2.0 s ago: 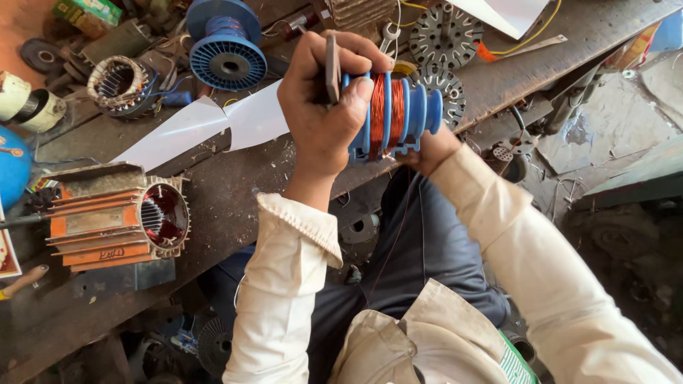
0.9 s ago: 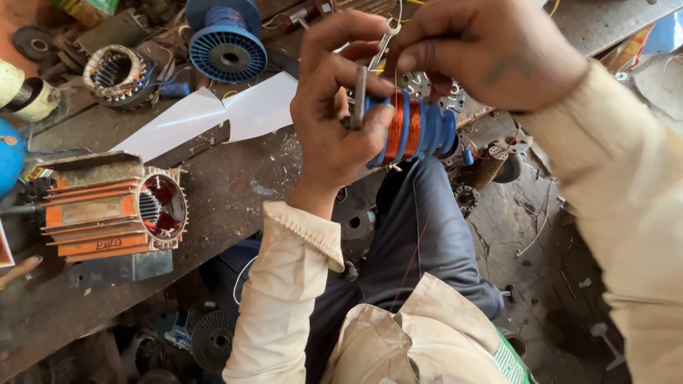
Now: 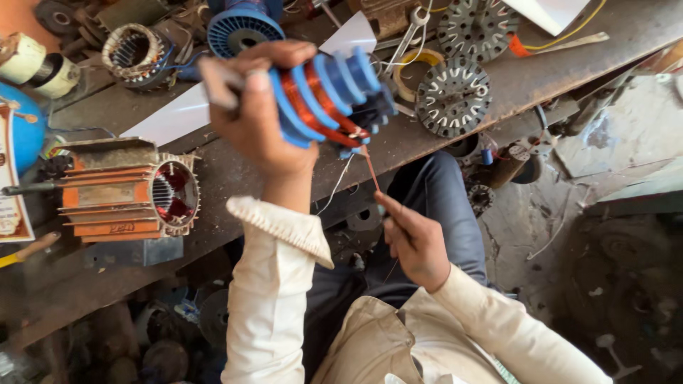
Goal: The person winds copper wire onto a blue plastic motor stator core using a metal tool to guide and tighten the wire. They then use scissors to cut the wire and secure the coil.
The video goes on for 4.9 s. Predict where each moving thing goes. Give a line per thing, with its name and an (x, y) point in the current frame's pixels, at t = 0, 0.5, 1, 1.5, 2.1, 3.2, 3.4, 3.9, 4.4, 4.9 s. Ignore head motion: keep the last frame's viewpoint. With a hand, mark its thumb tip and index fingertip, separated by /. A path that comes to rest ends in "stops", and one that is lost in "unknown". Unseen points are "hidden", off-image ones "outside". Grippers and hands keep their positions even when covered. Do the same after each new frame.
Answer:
blue coil former on metal bar with copper coils: (326, 101) (306, 176) (357, 194) (337, 185) (297, 186) (270, 173) (276, 174) (288, 166) (283, 165) (287, 156)
long white tying string: (339, 181) (339, 181) (339, 181) (339, 181) (339, 181) (339, 181) (318, 153) (430, 153) (397, 174) (393, 129)
thin copper wire strand: (371, 173) (391, 229) hidden hidden hidden (354, 290) stops
left hand: (259, 78)/(260, 68) (218, 155)/(219, 137) (284, 142)/(299, 145) (278, 129)/(293, 139) (278, 183)/(275, 185) (265, 172)/(274, 173) (266, 167)/(273, 166) (279, 151)/(288, 162) (277, 149)/(286, 157) (282, 144)/(289, 150)
right hand: (390, 224)/(380, 195) (413, 265)/(411, 218) (399, 259)/(386, 192) (358, 227)/(349, 227) (305, 228)/(308, 227) (335, 241)/(332, 215) (333, 259)/(325, 240) (480, 208)/(479, 203) (405, 219)/(399, 203) (401, 207)/(406, 204)

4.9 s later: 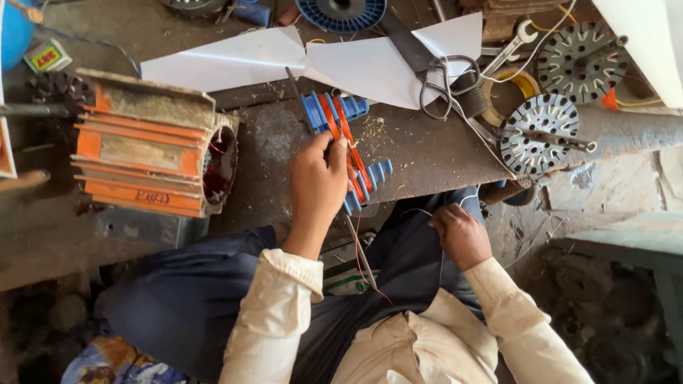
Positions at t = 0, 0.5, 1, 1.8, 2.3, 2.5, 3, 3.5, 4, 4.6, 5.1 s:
long white tying string: (486, 155) (491, 142) (453, 94) (425, 92) (422, 84) (419, 86) (418, 91) (420, 94) (422, 101) (435, 111) (429, 100)
left hand: (344, 137)/(347, 143) (338, 136)/(343, 145) (337, 144)/(341, 152) (336, 145)/(330, 139) (340, 156)/(334, 141) (341, 159)/(334, 140) (349, 161)/(342, 141) (350, 164)/(344, 143) (349, 166)/(346, 149) (348, 163)/(345, 144) (331, 160)/(322, 162)
right hand: (431, 219)/(435, 215) (435, 203)/(434, 196) (379, 149)/(379, 138) (384, 139)/(384, 125) (377, 142)/(377, 129) (375, 142)/(374, 128) (373, 145)/(373, 133) (374, 147)/(373, 135) (365, 151)/(365, 143) (371, 156)/(373, 150) (353, 168)/(350, 146)

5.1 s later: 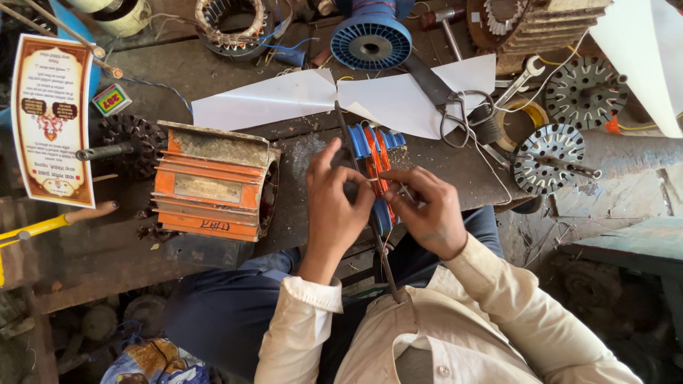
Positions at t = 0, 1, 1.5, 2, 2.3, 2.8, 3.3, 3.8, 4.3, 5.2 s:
blue coil former on metal bar with copper coils: (376, 176) (381, 173) (376, 173) (376, 173) (376, 173) (371, 172) (369, 187) (369, 187) (369, 187) (375, 193)
long white tying string: (491, 169) (493, 173) (489, 171) (485, 170) (483, 168) (481, 166) (482, 178) (442, 194) (421, 183) (466, 182)
left hand: (368, 184)/(360, 186) (389, 179)/(388, 175) (373, 179)/(375, 183) (368, 183)/(361, 178) (352, 179)/(344, 178) (351, 175)/(336, 184) (383, 226)/(381, 223) (379, 205)/(393, 187) (360, 183)/(356, 179) (347, 174)/(346, 178)
right hand: (390, 193)/(388, 173) (400, 170)/(391, 172) (399, 217)/(401, 207) (395, 174)/(399, 176) (401, 169)/(405, 170) (388, 161)/(387, 169) (394, 207)/(381, 195) (409, 215)/(393, 204) (372, 195)/(369, 187) (420, 196)/(417, 198)

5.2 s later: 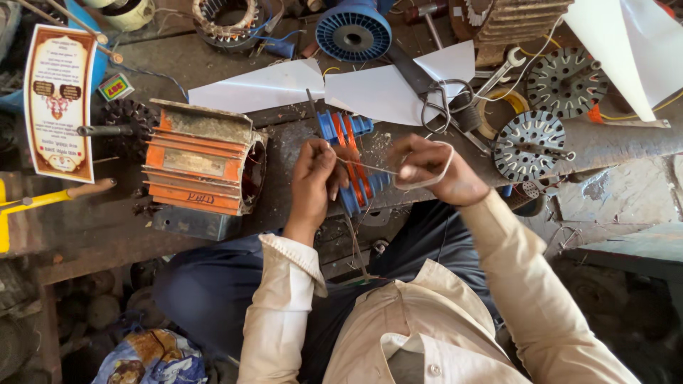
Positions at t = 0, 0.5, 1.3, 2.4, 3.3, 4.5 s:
blue coil former on metal bar with copper coils: (352, 162) (346, 159) (348, 169) (355, 166) (352, 169) (365, 170)
large black scissors: (429, 87) (429, 87) (429, 87) (457, 174) (429, 217) (392, 195)
long white tying string: (443, 155) (425, 134) (464, 217) (495, 184) (531, 216) (485, 197)
left hand: (331, 150)/(330, 154) (329, 142)/(329, 150) (345, 153)/(337, 149) (339, 165)/(337, 161) (343, 174)/(339, 170) (370, 181)/(360, 185)
right hand: (399, 169)/(397, 172) (412, 126)/(404, 142) (433, 328)/(418, 308) (444, 200)/(466, 164) (448, 246)/(442, 202) (402, 216)/(402, 180)

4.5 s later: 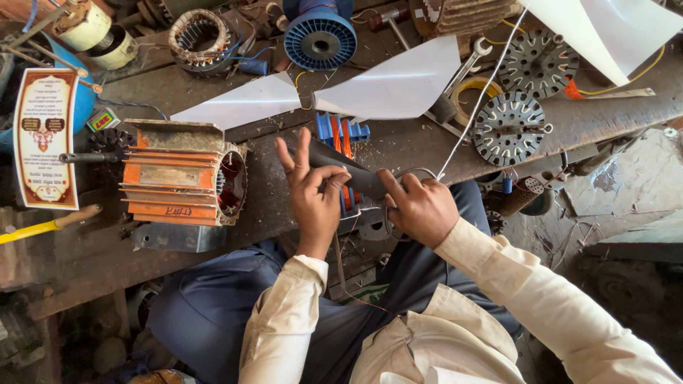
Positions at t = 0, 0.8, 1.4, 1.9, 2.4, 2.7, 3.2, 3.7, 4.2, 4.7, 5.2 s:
blue coil former on metal bar with copper coils: (341, 160) (343, 159) (343, 159) (343, 159) (343, 159) (345, 162) (346, 167) (331, 158) (334, 141) (402, 178) (430, 191)
large black scissors: (374, 186) (623, 243) (663, 254) (649, 268) (617, 266) (603, 264) (418, 154) (405, 123) (395, 119) stops
long white tying string: (448, 162) (539, 221) (607, 219) (566, 218) (430, 146) (372, 156) stops
thin copper wire strand: (350, 293) (350, 293) (350, 293) (350, 293) (350, 293) (350, 293) (350, 293) (350, 293) (371, 152) (459, 108) (544, 125)
left hand: (349, 172)/(340, 177) (439, 282)/(449, 265) (504, 165)/(518, 178) (475, 139)/(491, 156) (350, 43)/(360, 57) (400, 146)/(384, 126) (352, 209)/(315, 196) (341, 209)/(330, 186) (351, 221)/(344, 189) (375, 260)/(366, 203) (392, 268)/(387, 203)
right hand: (386, 204)/(380, 168) (611, 290)/(590, 216) (682, 306)/(606, 244) (643, 312)/(604, 252) outside (577, 255)/(609, 238) (421, 177)/(433, 154) (412, 148)/(413, 122) (378, 186)/(370, 155) (466, 103)/(455, 96) (569, 98)/(546, 94)

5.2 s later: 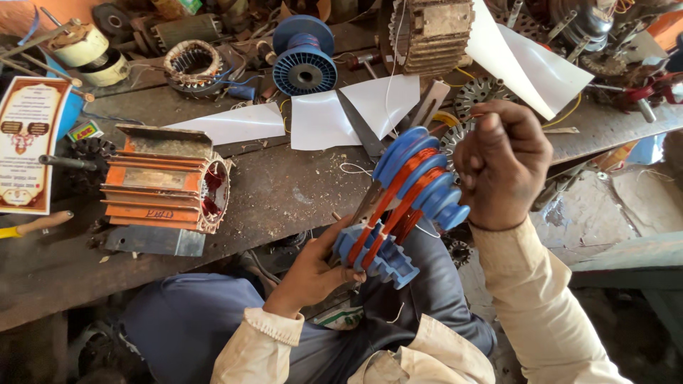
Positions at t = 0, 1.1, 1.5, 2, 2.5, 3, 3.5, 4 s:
blue coil former on metal bar with copper coils: (397, 208) (385, 209) (315, 166) (340, 153) (356, 157) (308, 167) (303, 124) (295, 90)
thin copper wire strand: (464, 123) (395, 318) (351, 265) (359, 280) stops
left hand: (363, 277)/(359, 218) (359, 277)/(353, 220) (313, 245)/(324, 240) (334, 219)/(300, 177) (341, 239)/(362, 233) (276, 151)/(285, 100) (301, 86)/(294, 62) (312, 66)/(294, 54)
right hand: (493, 119)/(478, 117) (383, 245)/(382, 223) (360, 270)/(353, 246) (390, 213)/(391, 185) (347, 164)/(350, 148) (314, 198)/(302, 154) (307, 161)/(285, 125) (406, 163)/(397, 142)

